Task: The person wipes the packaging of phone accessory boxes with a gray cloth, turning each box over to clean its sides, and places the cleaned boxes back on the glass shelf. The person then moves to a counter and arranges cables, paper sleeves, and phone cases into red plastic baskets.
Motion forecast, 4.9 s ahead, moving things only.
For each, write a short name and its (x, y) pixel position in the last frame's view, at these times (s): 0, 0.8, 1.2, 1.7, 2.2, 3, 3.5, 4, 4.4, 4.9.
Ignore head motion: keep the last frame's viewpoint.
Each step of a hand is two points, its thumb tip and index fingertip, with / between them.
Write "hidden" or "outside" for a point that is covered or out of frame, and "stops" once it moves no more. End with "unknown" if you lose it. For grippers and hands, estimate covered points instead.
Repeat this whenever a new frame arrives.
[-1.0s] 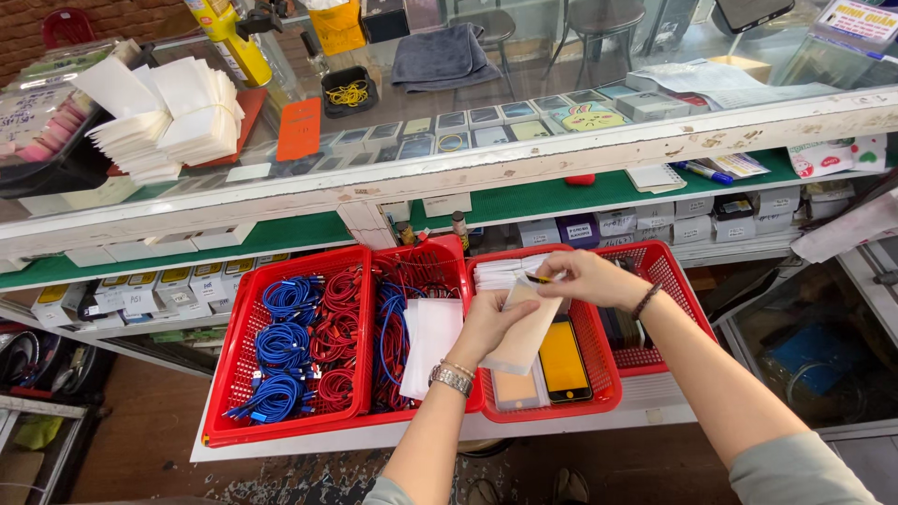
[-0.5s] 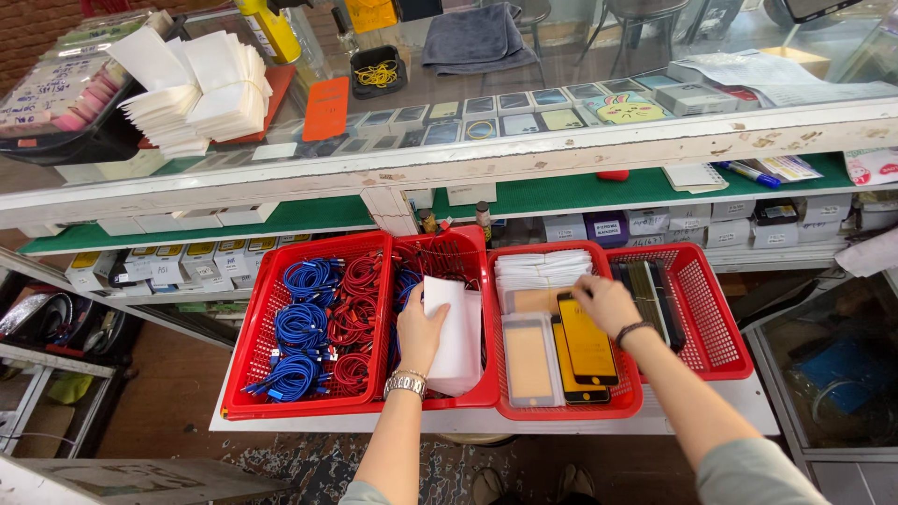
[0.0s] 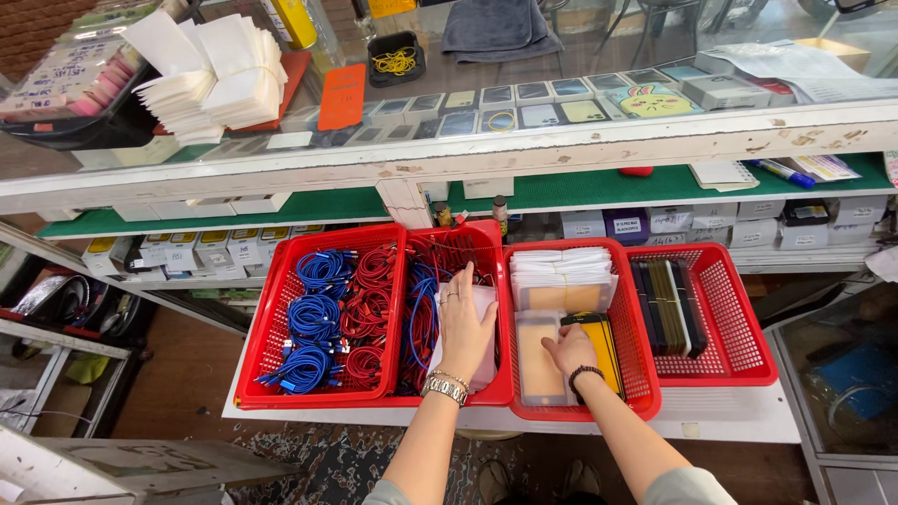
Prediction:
translucent white sleeve: (474, 337) (462, 321) (462, 321) hidden hidden hidden hidden hidden hidden hidden
translucent white sleeve: (539, 359) (554, 314) (553, 329) (474, 337) (470, 328) (470, 328) (470, 328) hidden hidden hidden
yellow phone screen glass with black border: (539, 359) (554, 314) (614, 215) (586, 369) (592, 357) (592, 357) (592, 357) hidden hidden hidden
translucent white sleeve: hidden (547, 374) (547, 374) (547, 374) (547, 374) (559, 312) (555, 318) (467, 332) stops
yellow phone screen glass with black border: hidden (542, 365) (542, 365) (542, 365) (542, 365) (554, 310) (586, 263) (595, 351) (596, 369) (596, 369)
translucent white sleeve: hidden hidden hidden hidden hidden (547, 370) (547, 370) (547, 370) (547, 370) (543, 351)
left hand: (495, 302)/(467, 261) (561, 295)/(561, 298) (561, 300)/(553, 307) (470, 307)/(437, 255) (502, 307)/(475, 261) (560, 289)/(566, 290) (557, 294)/(558, 295) (458, 311)/(425, 272) (483, 303)/(458, 265) (509, 290)/(504, 279)
right hand: (533, 331)/(559, 320) (589, 260)/(580, 257) (661, 174)/(655, 171) (551, 328)/(551, 308) (528, 316)/(554, 306) (592, 257)/(582, 254) (612, 213)/(601, 215) (577, 297)/(575, 289) (526, 357)/(541, 308) (550, 330)/(562, 315)

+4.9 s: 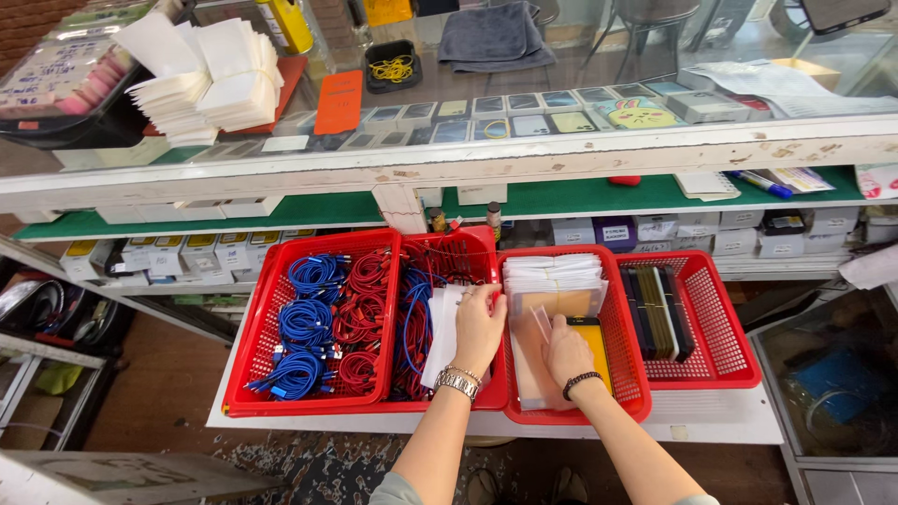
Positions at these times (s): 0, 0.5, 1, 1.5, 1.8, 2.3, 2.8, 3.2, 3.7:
translucent white sleeve: (537, 353) (535, 312) (551, 335) (549, 342) (460, 334) (466, 340) (443, 332) stops
yellow phone screen glass with black border: (537, 353) (533, 311) (547, 333) (563, 296) (589, 325) (570, 361) stops
phone screen glass in translucent sleeve: hidden hidden hidden hidden (530, 367) (530, 367) (530, 367) (525, 367) (551, 314)
left hand: (501, 295)/(496, 284) (540, 283)/(550, 284) (566, 309)/(566, 306) (565, 317)/(568, 309) (474, 305)/(464, 291) (478, 303)/(441, 260) (505, 282)/(498, 286) (510, 288)/(503, 281) (553, 293)/(558, 301)
right hand: (541, 335)/(552, 320) (537, 304)/(544, 294) (568, 283)/(563, 283) (579, 250)/(574, 246) (583, 279)/(577, 265) (494, 338)/(495, 323) (499, 332)/(515, 314) (495, 358)/(497, 330) (596, 257)/(590, 251)

